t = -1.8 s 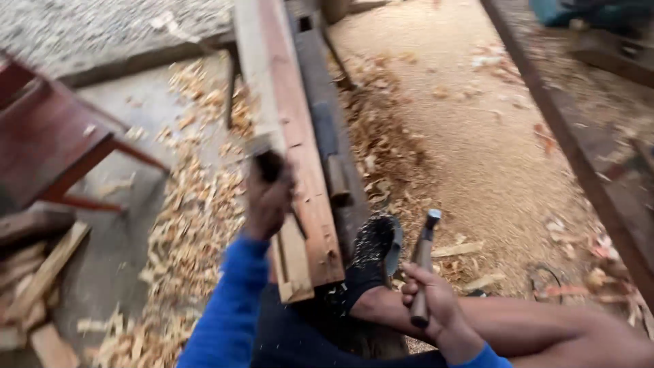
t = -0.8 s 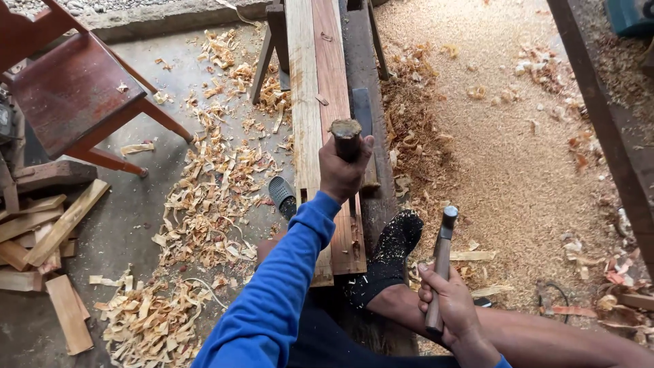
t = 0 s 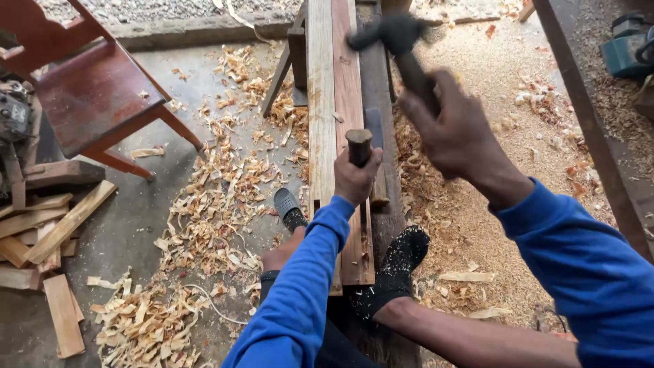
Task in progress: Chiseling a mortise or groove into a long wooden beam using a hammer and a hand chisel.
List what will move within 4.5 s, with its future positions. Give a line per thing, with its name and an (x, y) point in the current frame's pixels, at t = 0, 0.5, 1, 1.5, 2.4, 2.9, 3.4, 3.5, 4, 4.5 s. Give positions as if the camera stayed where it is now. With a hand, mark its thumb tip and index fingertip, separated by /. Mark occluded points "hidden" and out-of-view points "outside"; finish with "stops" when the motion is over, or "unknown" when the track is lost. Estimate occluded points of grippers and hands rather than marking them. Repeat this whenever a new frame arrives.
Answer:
wooden-handled chisel: (360, 166) (359, 162) (353, 168) (361, 168) (360, 181) (366, 220) (372, 259) (342, 225) (374, 155) (380, 156)
claw hammer: (414, 77) (389, 125) (390, 123) (414, 66) (383, 160) (435, 212) (493, 269) (490, 287) (486, 288) (483, 273)
left hand: (379, 154)/(371, 156) (378, 151)/(372, 157) (372, 153)/(368, 158) (379, 159)/(375, 164) (382, 202)/(391, 186) unknown
right hand: (398, 116)/(410, 112) (392, 107)/(402, 108) (385, 140)/(395, 138) (394, 87)/(405, 100) (388, 167)/(405, 163) unknown

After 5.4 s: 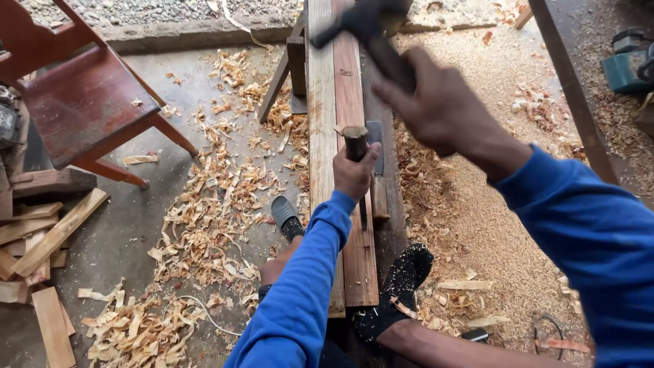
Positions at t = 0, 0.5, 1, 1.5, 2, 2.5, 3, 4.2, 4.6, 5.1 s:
wooden-handled chisel: (358, 160) (355, 162) (354, 162) (361, 162) (362, 166) (395, 254) (362, 185) (367, 171) stops
claw hammer: (393, 63) (404, 33) (400, 29) (417, 49) (380, 137) (461, 154) (497, 280) (411, 114) (398, 135) (400, 102)
left hand: (377, 148)/(371, 152) (374, 146)/(368, 153) (372, 149)/(367, 156) (378, 149)/(372, 156) (380, 157)/(373, 161) (408, 265)/(406, 257) (387, 177)/(374, 187) (385, 160)/(379, 168) (382, 169)/(382, 169) (384, 166)/(378, 175)
right hand: (377, 88)/(398, 77) (372, 56)/(391, 56) (375, 59)/(395, 47) (393, 76)/(411, 63) (394, 137)/(401, 129) (436, 179)/(450, 171) (476, 282)/(479, 277) (405, 132)/(422, 125) (403, 152)/(410, 141) (399, 122)/(409, 113)

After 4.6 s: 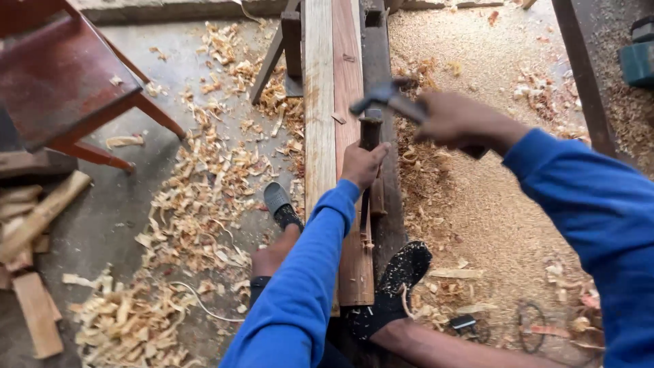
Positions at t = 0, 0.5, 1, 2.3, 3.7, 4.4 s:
wooden-handled chisel: (369, 155) (370, 154) (388, 227) (368, 271) (395, 290) (390, 287)
claw hammer: (411, 112) (415, 77) (459, 185) (494, 286) outside (449, 361)
left hand: (387, 148)/(387, 148) (390, 145)/(382, 155) (405, 228)/(402, 208) (413, 270)/(387, 259) (423, 311)/(412, 305) (413, 321)/(407, 310)
right hand: (415, 131)/(422, 120) (413, 99)/(422, 89) (445, 209)/(452, 186) (469, 291)/(479, 277) (446, 348)/(438, 333) (389, 339)/(389, 337)

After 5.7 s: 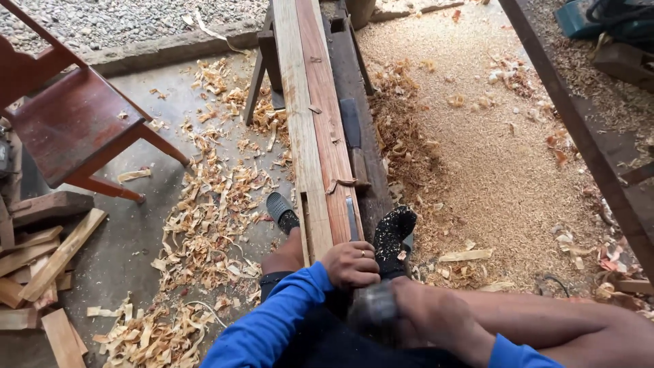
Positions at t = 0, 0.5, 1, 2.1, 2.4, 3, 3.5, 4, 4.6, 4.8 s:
wooden-handled chisel: (357, 250) (360, 256) (304, 99) (328, 150) (337, 153) (356, 265) (359, 267) (360, 263) stops
claw hammer: (393, 310) (444, 326) (433, 298) (457, 278) (451, 277) (450, 275) (438, 284) (434, 285) (431, 341) (397, 323)
left hand: (371, 286)/(379, 280) (372, 281)/(380, 277) (323, 79)/(309, 77) (349, 136)/(342, 145) (363, 145)/(351, 154) (375, 296)/(377, 289) (373, 296)/(379, 289) (370, 293)/(380, 284) stops
right hand: (393, 330)/(395, 303) (396, 317)/(397, 291) (418, 306)/(426, 288) (440, 284)/(451, 278) (436, 286)/(450, 278) (433, 280)/(446, 277) (421, 290)/(435, 285) (417, 291)/(427, 284) (404, 355)/(415, 345) (401, 336)/(404, 316)

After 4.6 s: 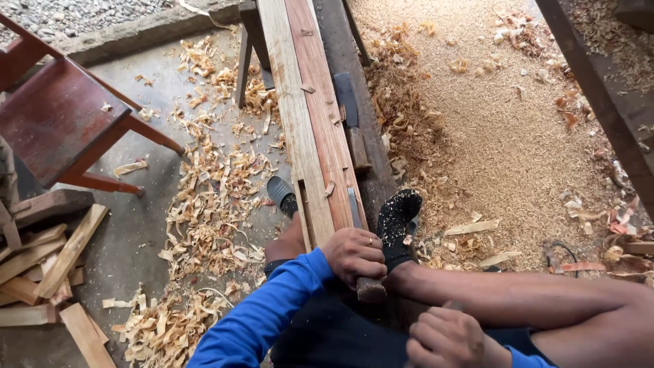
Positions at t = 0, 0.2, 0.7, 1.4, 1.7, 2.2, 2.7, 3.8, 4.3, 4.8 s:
wooden-handled chisel: (363, 248) (364, 249) (364, 246) (362, 242) (361, 242) (362, 242) (361, 237) (332, 149) (332, 147) (313, 153)
claw hammer: (439, 327) (403, 311) (435, 326) (411, 289) (411, 287) (432, 321) (402, 291) (436, 261) stops
left hand: (376, 285)/(384, 272) (377, 283)/(387, 271) (380, 278)/(387, 270) (375, 274)/(386, 266) (376, 270)/(386, 264) (374, 266)/(385, 261) (373, 263)/(383, 257) (356, 138)/(348, 142) (355, 142)/(347, 145) (333, 150)/(327, 147)
right hand: (412, 342)/(423, 332) (408, 324)/(411, 304) (407, 328)/(413, 316) (405, 322)/(410, 300) (407, 318)/(410, 297) (407, 337)/(410, 323) (403, 309)/(404, 285) (423, 275)/(436, 260) (421, 270)/(433, 258) (417, 271)/(431, 255)

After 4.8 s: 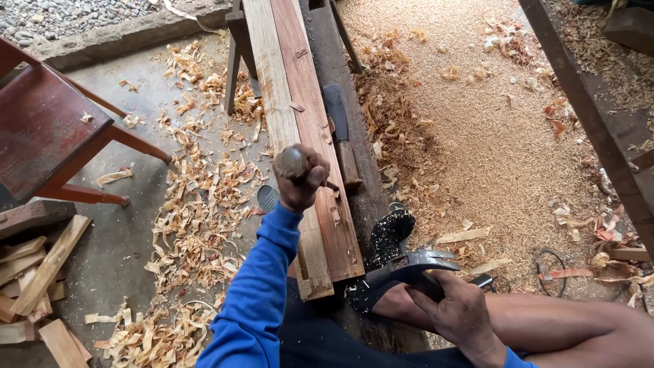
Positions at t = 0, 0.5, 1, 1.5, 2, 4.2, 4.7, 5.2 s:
wooden-handled chisel: (304, 171) (326, 171) (328, 165) (300, 130) (338, 164) (351, 213) (357, 208) (361, 191)
claw hammer: (424, 278) (476, 153) (528, 48) (442, 240) (454, 263) hidden hidden hidden
left hand: (323, 168)/(317, 164) (342, 169)/(339, 166) (345, 163)/(339, 162) (318, 129)/(322, 130) (362, 161)/(355, 162) (374, 214)/(366, 213) (375, 205)/(368, 199) (380, 188)/(370, 185)
right hand: (409, 290)/(423, 273) (421, 199)/(437, 169) (400, 136)/(407, 142) (431, 240)/(430, 260) (454, 252)/(445, 267) unknown

